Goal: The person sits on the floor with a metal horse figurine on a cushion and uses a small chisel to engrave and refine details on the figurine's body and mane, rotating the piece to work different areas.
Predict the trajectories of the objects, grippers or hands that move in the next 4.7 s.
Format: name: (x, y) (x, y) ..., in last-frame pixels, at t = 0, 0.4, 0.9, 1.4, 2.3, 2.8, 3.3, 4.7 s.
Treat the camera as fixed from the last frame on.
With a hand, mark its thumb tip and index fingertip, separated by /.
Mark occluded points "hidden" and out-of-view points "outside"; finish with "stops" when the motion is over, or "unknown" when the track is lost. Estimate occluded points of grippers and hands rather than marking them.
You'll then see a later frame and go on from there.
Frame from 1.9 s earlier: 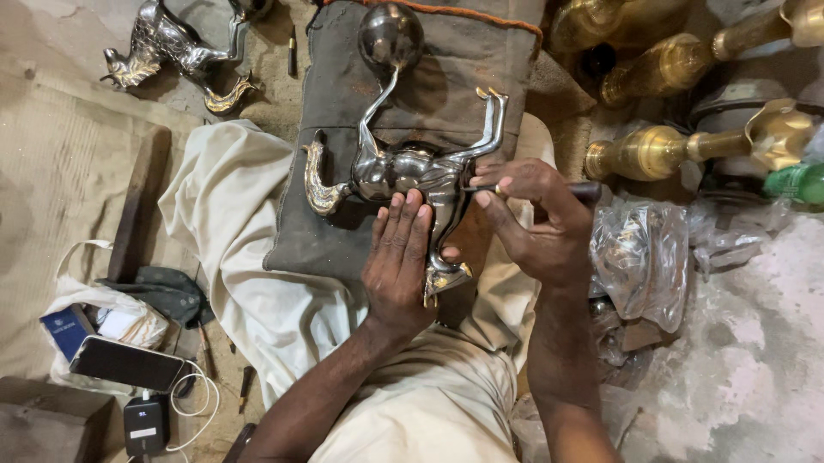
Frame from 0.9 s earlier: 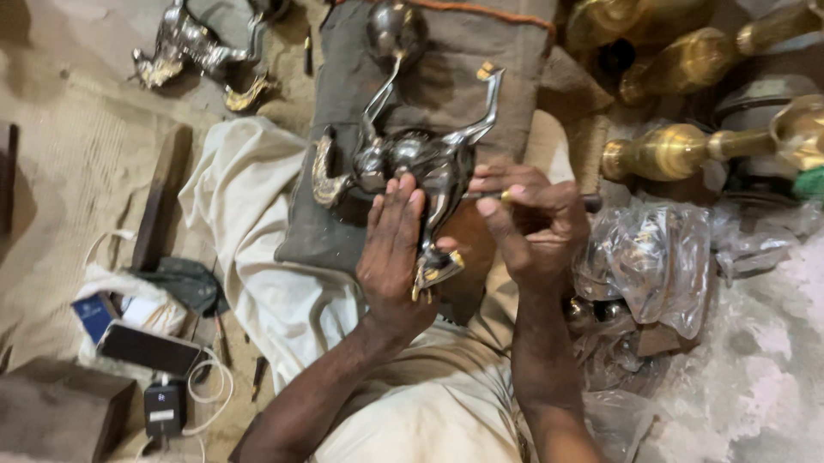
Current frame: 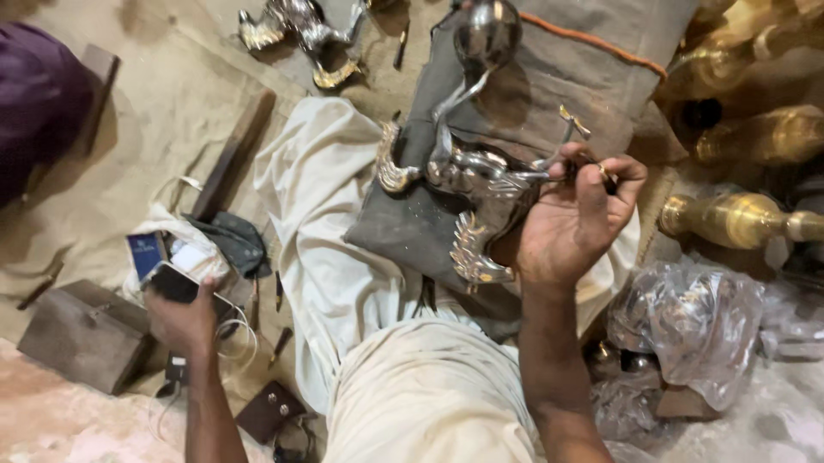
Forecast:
dark metal horse figurine on a ball: (487, 177) (487, 177) (487, 177) (487, 177) (487, 177) (487, 177) (487, 177) (536, 153)
small dark-handled chisel: (595, 176) (621, 190) (612, 190) (616, 192) (613, 199) (613, 204) (613, 209) (682, 146)
smartphone with pale gold back: (188, 293) (188, 296) (192, 373) (219, 417) (223, 409) (215, 437) (215, 437) hidden
left hand: (214, 265)/(141, 269) (203, 270)/(118, 265) (176, 382)/(198, 349) (236, 448)/(247, 400) (228, 425)/(228, 394) unknown
right hand: (591, 171)/(613, 165) (627, 184)/(643, 178) (627, 184)/(642, 177) (629, 189)/(639, 185) (618, 194)/(637, 188) (616, 200)/(633, 193) (615, 204)/(630, 200) (662, 142)/(691, 128)

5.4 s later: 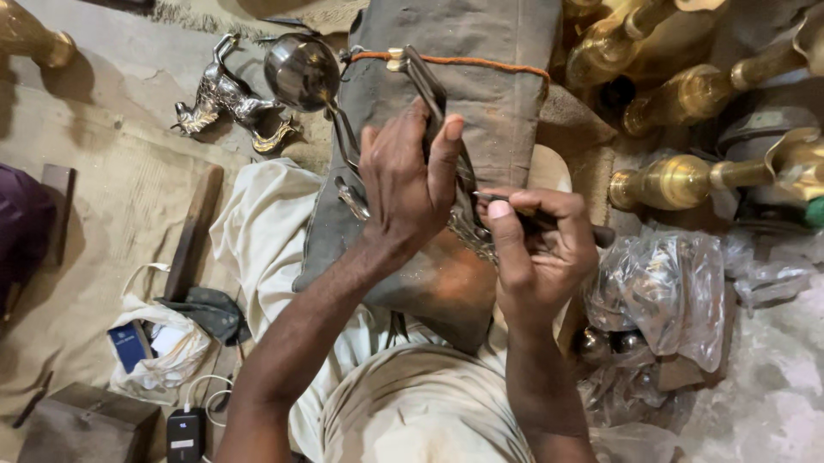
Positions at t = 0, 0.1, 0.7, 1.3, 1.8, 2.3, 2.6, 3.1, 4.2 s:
dark metal horse figurine on a ball: (422, 174) (423, 169) (432, 171) (439, 164) stops
small dark-handled chisel: (543, 216) (545, 207) (540, 194) (552, 189) (544, 191) (539, 187) (541, 192) (541, 199) (545, 186)
left hand: (456, 125)/(434, 104) (458, 124)/(434, 99) (473, 123)/(443, 92) (496, 111)/(467, 113) (507, 120)/(461, 126) (507, 121)/(461, 130) (503, 127)/(474, 111) (505, 123)/(463, 126) (508, 120)/(462, 128)
right hand: (505, 208)/(521, 200) (503, 196)/(512, 188) (504, 182)/(528, 183) (515, 185)/(537, 178) (512, 179)/(537, 178) (510, 174)/(531, 176) (510, 181)/(530, 181) (506, 197)/(525, 192) (513, 183)/(535, 175)

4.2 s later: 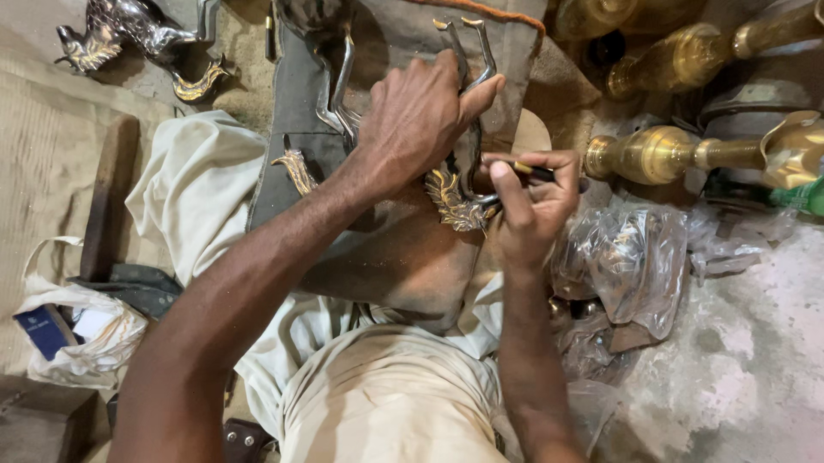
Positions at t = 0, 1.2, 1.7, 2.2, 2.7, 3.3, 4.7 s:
dark metal horse figurine on a ball: (415, 131) (416, 130) (415, 128) (414, 129) (416, 127) (409, 154) (409, 154)
small dark-handled chisel: (534, 172) (532, 179) (529, 180) (528, 187) (529, 184) (535, 189) (496, 255)
left hand: (498, 88)/(440, 92) (500, 88)/(440, 90) (498, 88)/(441, 85) (496, 91)/(442, 85) (497, 92)/(444, 85) (483, 216)/(474, 173) (485, 396)/(482, 381)
right hand: (498, 166)/(523, 158) (490, 167)/(513, 167) (486, 180)/(508, 174) (482, 192)/(502, 186) (482, 197)/(501, 189) (494, 195)/(515, 181) (474, 255)/(491, 240)

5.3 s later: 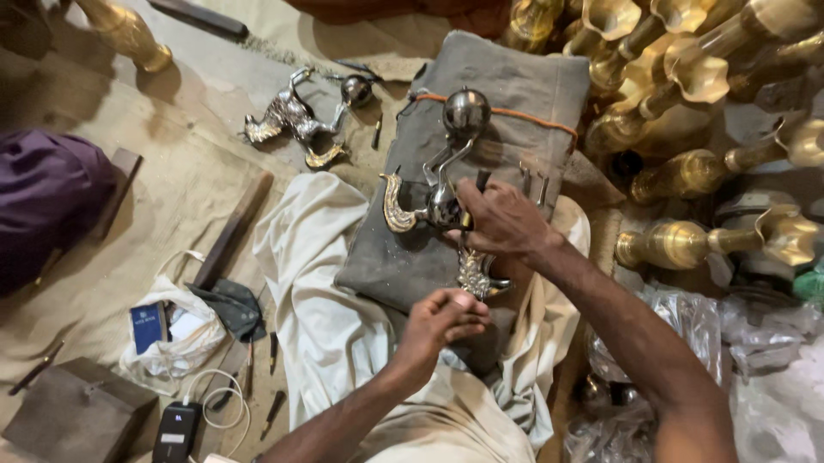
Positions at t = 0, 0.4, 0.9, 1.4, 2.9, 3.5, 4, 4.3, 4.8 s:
dark metal horse figurine on a ball: (469, 206) (461, 199) (467, 203) (471, 202) (469, 199) (457, 216) (463, 238) stops
small dark-handled chisel: (472, 206) (496, 214) (549, 241) (527, 217) (517, 209) (518, 251) (492, 263) (485, 263) (495, 274)
left hand: (460, 298)/(469, 301) (411, 227)/(450, 213) (433, 197)/(451, 175) (443, 177)/(461, 148) (438, 174)/(456, 146) (425, 210)/(446, 187) (427, 244)/(461, 229) (419, 246)/(423, 208) (419, 248)/(426, 210)
right hand: (446, 238)/(468, 197) (444, 222)/(493, 211) (519, 246)/(531, 224) (486, 226)/(501, 214) (473, 222)/(481, 207) (480, 256)/(497, 243) (462, 266)/(463, 253) (458, 265)/(456, 253) (462, 271)/(467, 265)

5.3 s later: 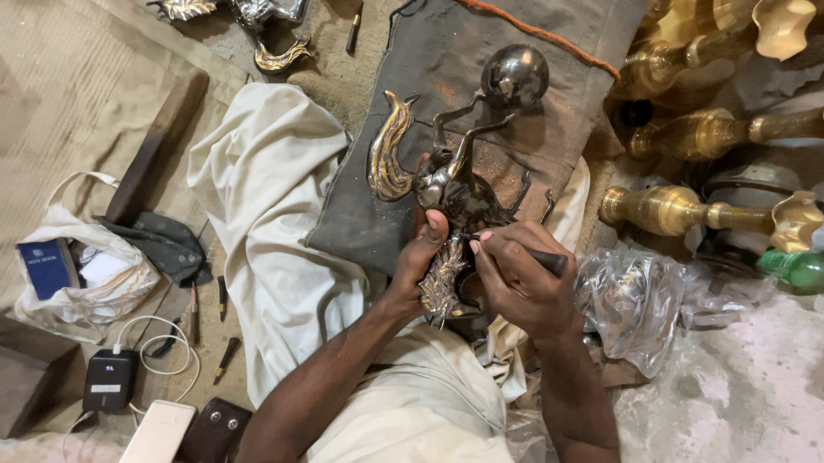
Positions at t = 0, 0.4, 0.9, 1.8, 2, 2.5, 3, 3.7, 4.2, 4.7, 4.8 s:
dark metal horse figurine on a ball: (461, 198) (462, 198) (461, 200) (461, 200) (461, 194) (458, 171) (458, 169) (467, 186) (467, 195) stops
small dark-handled chisel: (518, 250) (517, 255) (521, 268) (516, 284) (520, 268) (508, 222) (512, 224) (564, 237) (543, 270) stops
left hand: (427, 216)/(439, 171) (430, 213)/(465, 186) (429, 216)/(461, 186) (426, 213)/(473, 207) (426, 204)/(460, 180) (424, 179)/(457, 156) (424, 181)/(448, 159) (460, 205)/(422, 141) (474, 212)/(412, 161) stops
right hand: (476, 245)/(483, 240) (478, 248)/(486, 245) (478, 256)/(490, 254) (475, 271)/(489, 271) (477, 261)/(494, 255) (474, 238)/(477, 229) (474, 239)/(479, 234) (525, 234)/(542, 227) (506, 260)/(530, 259) (500, 247)/(518, 247) (501, 249)/(518, 250)

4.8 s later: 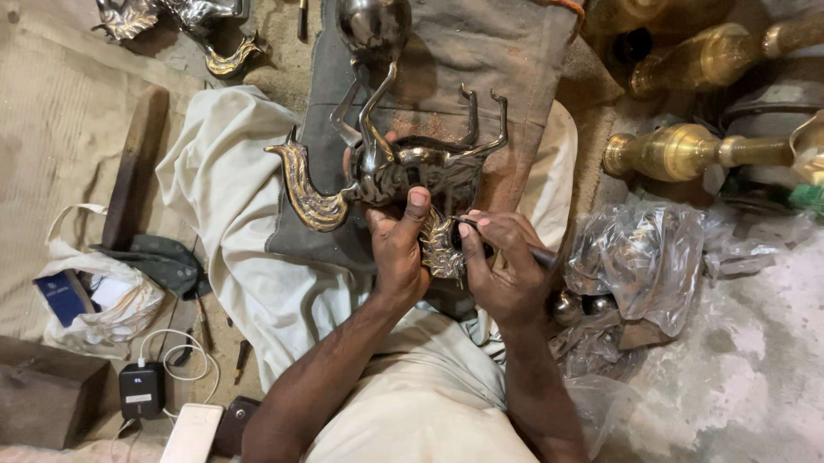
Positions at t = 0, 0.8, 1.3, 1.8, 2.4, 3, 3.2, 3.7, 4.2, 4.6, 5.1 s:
dark metal horse figurine on a ball: (418, 172) (419, 171) (418, 170) (418, 170) (391, 121) (387, 119) (387, 119) (386, 118) (383, 114) (439, 95) (446, 87)
small dark-handled chisel: (507, 239) (505, 251) (506, 251) (505, 251) (467, 215) (437, 199) (438, 201) (440, 195) (452, 161) (499, 147) (499, 107)
left hand: (423, 192)/(357, 146) (422, 190)/(357, 146) (422, 189)/(357, 146) (422, 189)/(357, 144) (384, 144)/(350, 75) (388, 143)/(341, 63) (390, 143)/(340, 63) (379, 135)/(339, 61) (334, 91)/(357, 48) (435, 30)/(468, 10) (442, 4)/(467, 4)
right hand: (464, 226)/(479, 226) (460, 239)/(476, 237) (459, 243)/(474, 240) (458, 248)/(474, 245) (426, 231)/(436, 219) (404, 215)/(399, 209) (405, 216)/(404, 213) (411, 215)/(416, 211) (408, 160)/(410, 155) (439, 134)/(448, 134) (441, 106)/(430, 107)

